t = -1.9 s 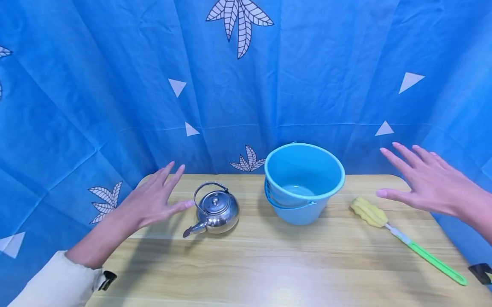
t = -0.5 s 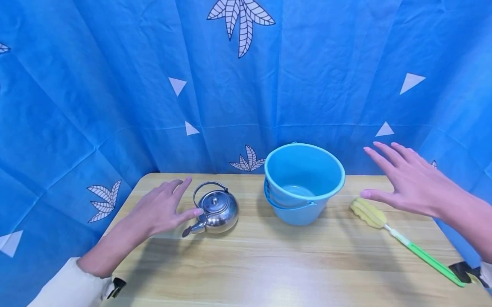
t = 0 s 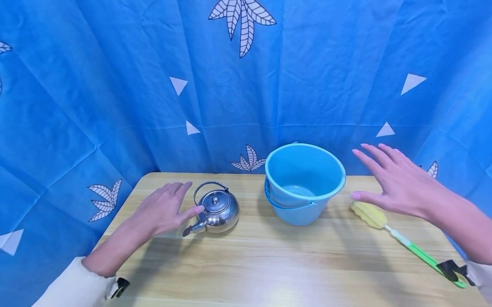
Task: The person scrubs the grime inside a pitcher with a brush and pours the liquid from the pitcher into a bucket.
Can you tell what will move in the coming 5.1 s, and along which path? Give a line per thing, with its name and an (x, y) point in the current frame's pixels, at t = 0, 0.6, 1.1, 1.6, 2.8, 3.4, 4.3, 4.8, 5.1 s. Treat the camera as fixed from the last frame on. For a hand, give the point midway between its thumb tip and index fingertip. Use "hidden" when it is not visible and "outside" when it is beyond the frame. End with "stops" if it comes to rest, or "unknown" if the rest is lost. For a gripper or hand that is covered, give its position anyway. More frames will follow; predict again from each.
left hand: (192, 195) (189, 198) (190, 200) (192, 198) (192, 203) (192, 205) (193, 207) (195, 204) (197, 207)
right hand: (351, 173) (331, 176) (316, 178) (304, 178) (279, 180) (267, 184) (251, 191) (245, 192) (241, 195)

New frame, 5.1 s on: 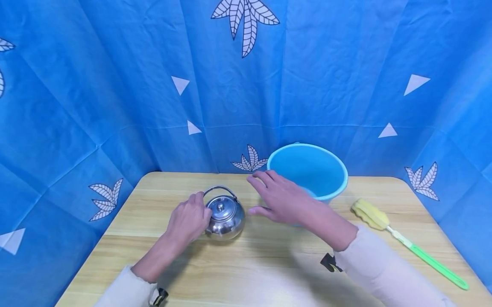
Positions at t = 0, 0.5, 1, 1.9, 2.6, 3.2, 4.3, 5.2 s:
stainless steel teapot: (224, 219) (224, 221) (225, 224) (227, 229) (229, 231) (229, 231) (231, 234) (235, 237)
round steel teapot lid: (221, 208) (221, 210) (223, 213) (226, 218) (228, 220) (227, 220) (231, 223) (234, 226)
left hand: (199, 207) (200, 205) (202, 206) (206, 209) (208, 210) (209, 211) (212, 215) (215, 217)
right hand: (243, 195) (239, 199) (235, 204) (236, 207) (238, 209) (236, 209) (243, 213) (248, 217)

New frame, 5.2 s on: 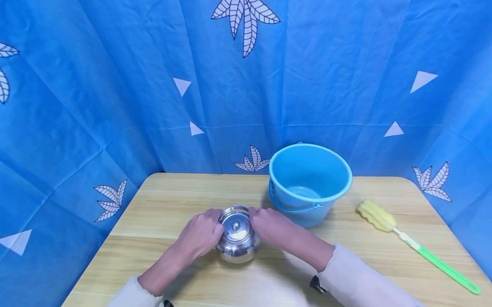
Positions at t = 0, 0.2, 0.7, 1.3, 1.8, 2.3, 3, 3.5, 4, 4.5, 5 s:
stainless steel teapot: (237, 238) (239, 239) (241, 240) (244, 242) (247, 243) (249, 244) (256, 247) (259, 249) stops
round steel teapot lid: (236, 227) (238, 228) (240, 229) (243, 231) (247, 232) (249, 233) (256, 236) (259, 238) stops
left hand: (217, 218) (219, 218) (222, 219) (226, 220) (228, 221) (231, 223) (237, 224) (241, 226) stops
right hand: (250, 218) (251, 219) (254, 220) (258, 223) (261, 224) (264, 225) (272, 229) (276, 231) (276, 232) (277, 232) (272, 231)

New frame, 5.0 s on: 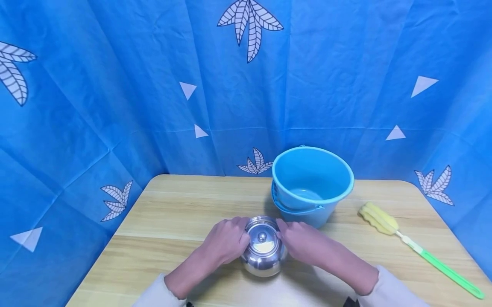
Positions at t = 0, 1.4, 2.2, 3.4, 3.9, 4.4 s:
left hand: (245, 226) (249, 229) (249, 242) stops
right hand: (275, 231) (269, 230) (261, 234) (256, 239) stops

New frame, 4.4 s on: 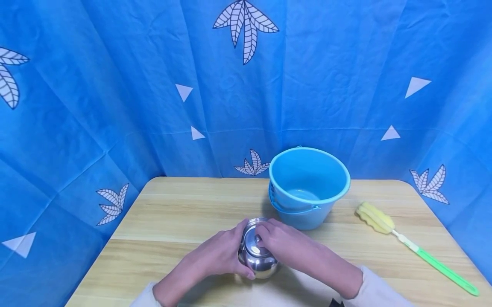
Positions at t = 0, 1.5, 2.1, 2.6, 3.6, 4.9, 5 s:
round steel teapot lid: (260, 241) (267, 247) (272, 252) (279, 251) (296, 255) (322, 262) (323, 262)
right hand: (255, 240) (264, 245) (268, 249) (274, 250) (292, 254) (319, 261) (320, 261)

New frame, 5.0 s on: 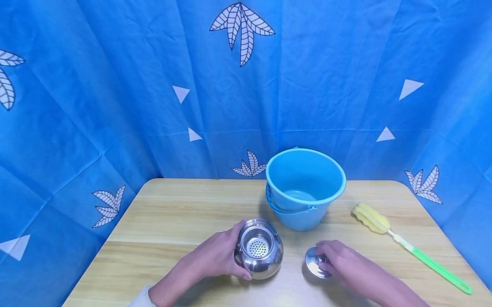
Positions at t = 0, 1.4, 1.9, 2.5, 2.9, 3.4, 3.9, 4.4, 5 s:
round steel teapot lid: (320, 262) (342, 258) (347, 257) (350, 255) stops
right hand: (317, 262) (337, 258) (342, 257) (345, 256) (345, 255) (345, 252) (337, 250) (324, 250) (309, 251)

